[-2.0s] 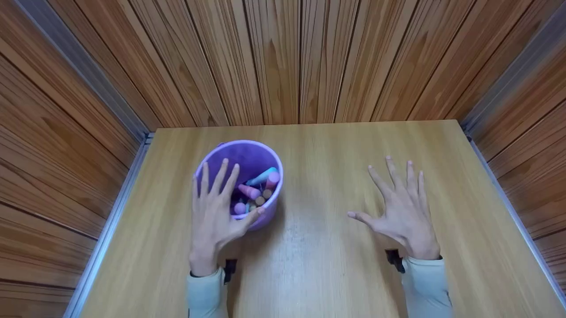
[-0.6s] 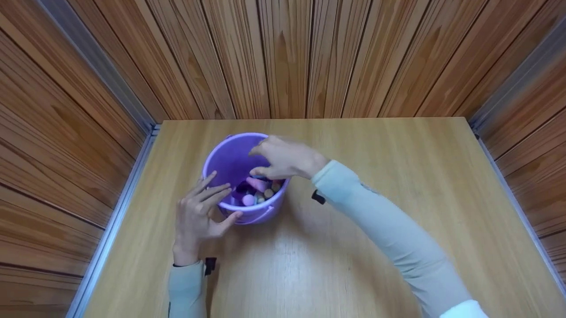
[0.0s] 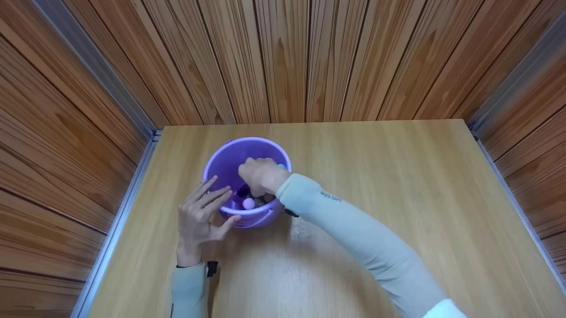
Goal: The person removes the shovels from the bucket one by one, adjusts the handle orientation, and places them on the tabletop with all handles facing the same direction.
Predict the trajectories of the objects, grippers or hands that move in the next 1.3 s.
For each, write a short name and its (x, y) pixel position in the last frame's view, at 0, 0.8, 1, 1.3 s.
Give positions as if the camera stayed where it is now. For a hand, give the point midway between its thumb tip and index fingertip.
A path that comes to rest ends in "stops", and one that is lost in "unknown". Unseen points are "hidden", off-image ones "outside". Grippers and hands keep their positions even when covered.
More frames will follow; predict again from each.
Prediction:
purple shovel with pink handle: hidden hidden (245, 165) (258, 156)
right hand: (254, 188) (257, 170) (265, 166) (274, 163)

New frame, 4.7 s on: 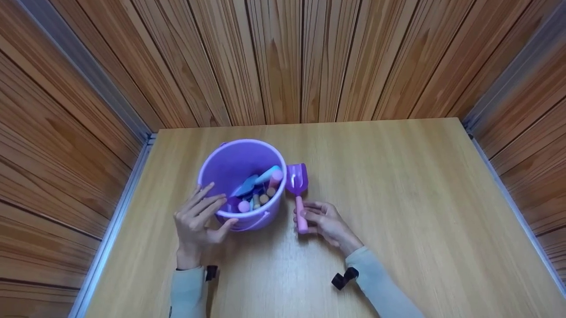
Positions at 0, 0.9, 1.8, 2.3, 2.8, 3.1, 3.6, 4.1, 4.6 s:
purple shovel with pink handle: (299, 197) (295, 206) stops
right hand: (305, 208) (304, 213) (304, 217) (304, 218) (304, 217) (308, 213) (305, 170) (267, 149) (261, 178)

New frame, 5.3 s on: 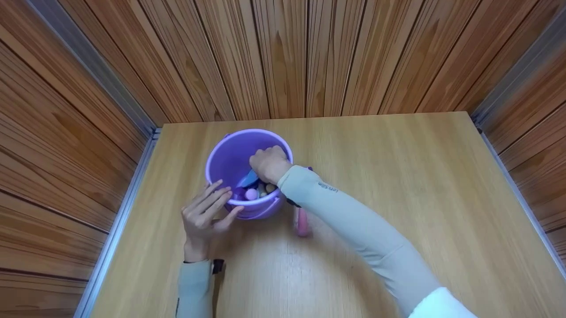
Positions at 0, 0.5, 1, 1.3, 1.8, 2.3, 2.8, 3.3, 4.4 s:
light blue shovel: (252, 177) (252, 171) (262, 155) (263, 154) (278, 151) (294, 149) (314, 155) (322, 167) (329, 186)
right hand: (267, 175) (264, 167) (274, 158) (274, 161) (291, 157) (305, 161) (318, 166) (326, 177) (331, 195)

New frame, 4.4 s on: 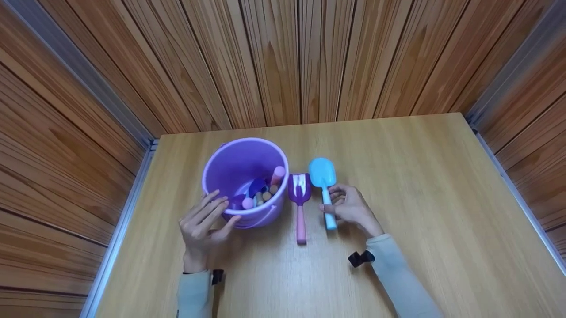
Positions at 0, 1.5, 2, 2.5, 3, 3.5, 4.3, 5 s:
light blue shovel: (325, 192) (328, 203) stops
right hand: (328, 200) (329, 208) (330, 210) (330, 209) (331, 205) (311, 170) (267, 179) (265, 183)

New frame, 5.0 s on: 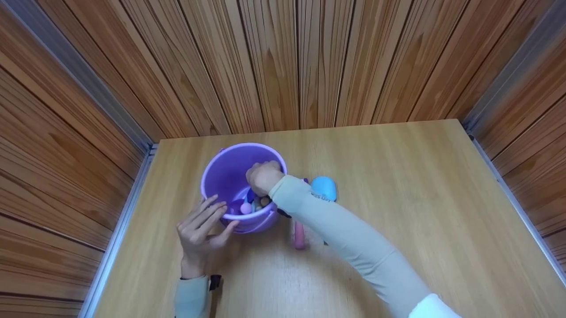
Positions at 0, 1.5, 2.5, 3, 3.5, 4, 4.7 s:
purple shovel with pink handle: hidden (263, 155) (312, 157) (327, 171) (340, 182) (343, 188) (352, 193)
right hand: (263, 188) (270, 156) (318, 164) (330, 178) (342, 190) (346, 195) (354, 198)

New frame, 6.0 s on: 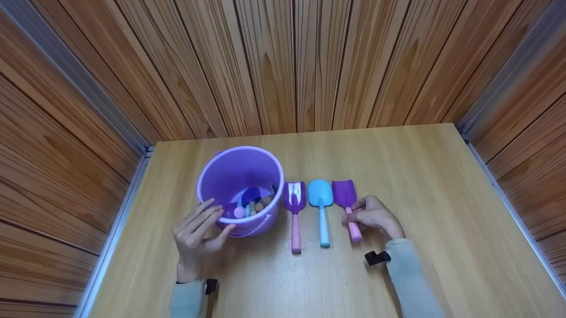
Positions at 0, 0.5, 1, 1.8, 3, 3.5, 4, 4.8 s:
right hand: (353, 214) (352, 217) (352, 218) (327, 172) (254, 194) (257, 202) (252, 205) (254, 188)

